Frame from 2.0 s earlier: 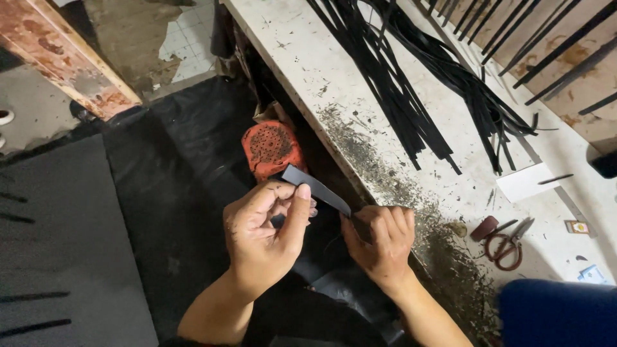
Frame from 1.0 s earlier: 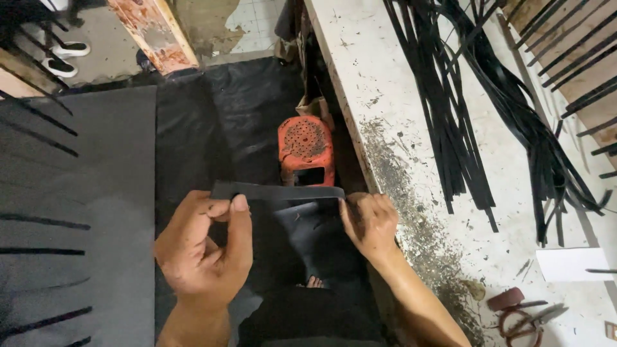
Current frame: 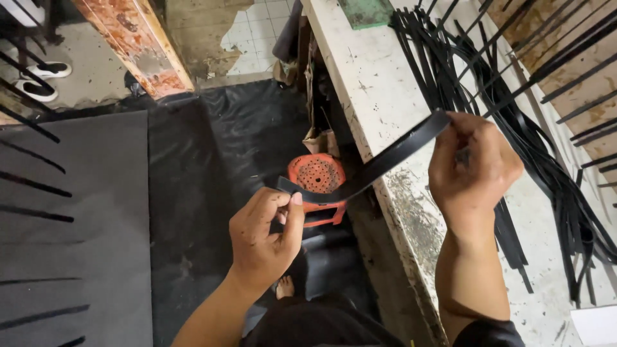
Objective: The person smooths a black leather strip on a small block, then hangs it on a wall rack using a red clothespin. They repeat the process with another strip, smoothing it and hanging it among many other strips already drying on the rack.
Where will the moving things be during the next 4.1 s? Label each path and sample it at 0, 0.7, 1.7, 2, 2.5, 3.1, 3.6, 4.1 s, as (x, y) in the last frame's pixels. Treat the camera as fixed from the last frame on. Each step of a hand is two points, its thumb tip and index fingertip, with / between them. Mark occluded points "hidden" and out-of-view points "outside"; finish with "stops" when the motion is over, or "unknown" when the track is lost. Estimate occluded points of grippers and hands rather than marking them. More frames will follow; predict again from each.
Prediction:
black leather strip: (400, 149) (371, 1) outside outside hidden hidden hidden hidden
left hand: (294, 196)/(288, 216) (295, 71)/(296, 93) outside outside unknown
right hand: (458, 125)/(452, 120) outside outside outside unknown

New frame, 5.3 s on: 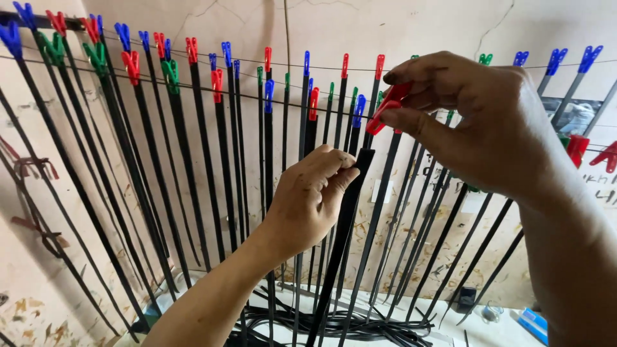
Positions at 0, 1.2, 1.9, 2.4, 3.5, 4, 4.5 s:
black leather strip: (338, 251) (320, 250) (272, 274) (202, 280) (40, 280) outside outside
red clothespin: (388, 108) (354, 123) (307, 120) (213, 109) hidden hidden outside
left hand: (353, 173)/(350, 179) (342, 164)/(339, 172) (292, 235)/(290, 190) (233, 248)/(233, 211) (53, 254)/(66, 229) outside/(23, 244) outside
right hand: (382, 124)/(390, 82) (362, 120)/(353, 92) (314, 102)/(307, 88) (217, 76)/(215, 81) unknown

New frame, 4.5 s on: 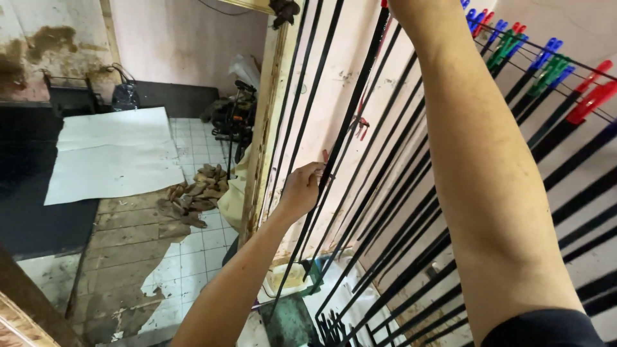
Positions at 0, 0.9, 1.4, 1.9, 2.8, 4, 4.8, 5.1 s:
black leather strip: (330, 166) (319, 153) (315, 150) (313, 148) (324, 208) hidden hidden hidden
red clothespin: (385, 3) outside hidden hidden hidden hidden hidden hidden
left hand: (311, 176)/(327, 168) (309, 170)/(321, 163) (302, 168)/(310, 157) (306, 164)/(306, 149) outside/(343, 333) outside outside outside
right hand: (435, 15)/(423, 17) (445, 70)/(426, 64) unknown

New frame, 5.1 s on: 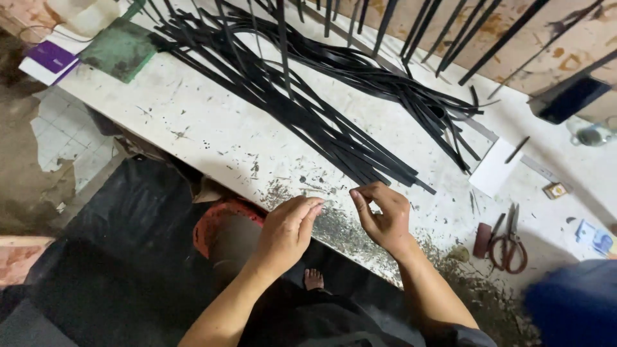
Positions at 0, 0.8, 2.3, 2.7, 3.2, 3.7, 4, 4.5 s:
black leather strip: hidden hidden (296, 106) (363, 103) (403, 121) (393, 134) (409, 146) (480, 172)
left hand: (321, 205)/(323, 202) (344, 195)/(347, 195) (406, 147)/(404, 146) (441, 141)/(444, 130) (477, 155)/(485, 148) (460, 173)/(469, 167) (478, 182)/(488, 179) (559, 210)/(575, 210)
right hand: (352, 188)/(353, 198) (381, 188)/(380, 189) (389, 165)/(392, 162) (452, 146)/(455, 144) (496, 165)/(502, 162) (495, 186)/(504, 183) (514, 201)/(524, 199) (568, 216)/(575, 218)

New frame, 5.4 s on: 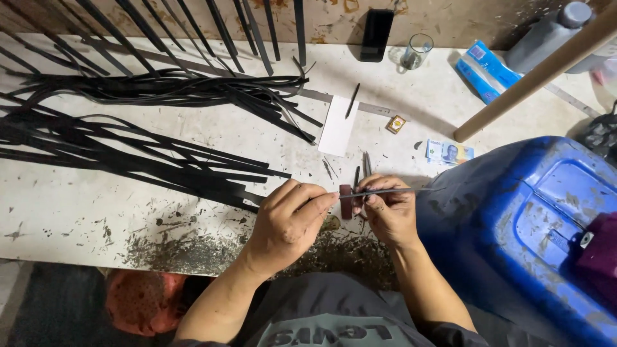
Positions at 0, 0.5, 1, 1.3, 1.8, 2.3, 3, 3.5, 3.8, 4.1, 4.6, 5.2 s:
black leather strip: (255, 200) (250, 207) (248, 205) (250, 205) (254, 205) (310, 198) (307, 200) (303, 205) (301, 204) (306, 198) (314, 199) (317, 182)
left hand: (324, 201)/(338, 200) (333, 195)/(339, 186) (330, 186)/(336, 185) (331, 193)/(336, 184) (333, 202)/(342, 190) (323, 199)/(330, 187) (321, 197)/(324, 187) (314, 207)/(317, 195) (296, 214)/(299, 202) (286, 219)/(288, 207) (288, 223)/(291, 211) (302, 214)/(301, 193)
right hand: (368, 196)/(371, 194) (377, 190)/(373, 188) (375, 181)/(367, 182) (368, 183)/(365, 176) (364, 183)/(362, 179) (380, 169)/(376, 163) (351, 179)/(346, 175) (342, 187)/(338, 186) (348, 181)/(343, 178) (369, 173)/(362, 172) (364, 173)/(357, 185) (322, 226)/(313, 222)

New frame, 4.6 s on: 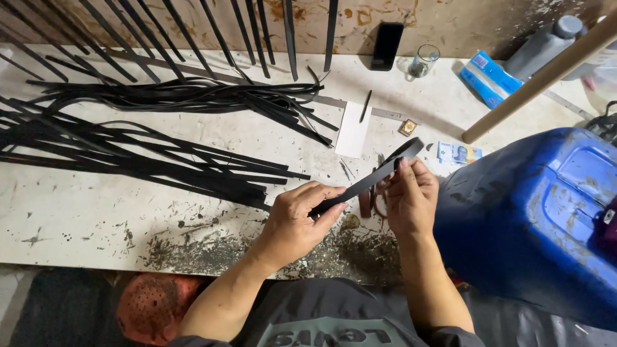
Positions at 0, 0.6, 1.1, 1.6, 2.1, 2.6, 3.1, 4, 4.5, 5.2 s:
black leather strip: (362, 185) (369, 166) (334, 153) (306, 170) (318, 190) (326, 184) (355, 187) (460, 207) (421, 189) (354, 183)
left hand: (343, 205)/(345, 194) (364, 191)/(361, 173) (355, 176)/(345, 177) (297, 167)/(292, 181) (353, 193)/(343, 198) (370, 201)/(373, 187) (411, 205)/(415, 195) (503, 216)/(500, 211) (453, 190)/(453, 196) (368, 157)/(368, 162)
right hand: (404, 161)/(397, 173) (371, 209)/(358, 208) (356, 205)/(368, 195) (382, 205)/(394, 196) (386, 211)/(395, 198) (395, 207)/(403, 195) (416, 213)/(426, 202) (537, 237)/(530, 228) (513, 212)/(500, 211) (419, 146)/(445, 121)

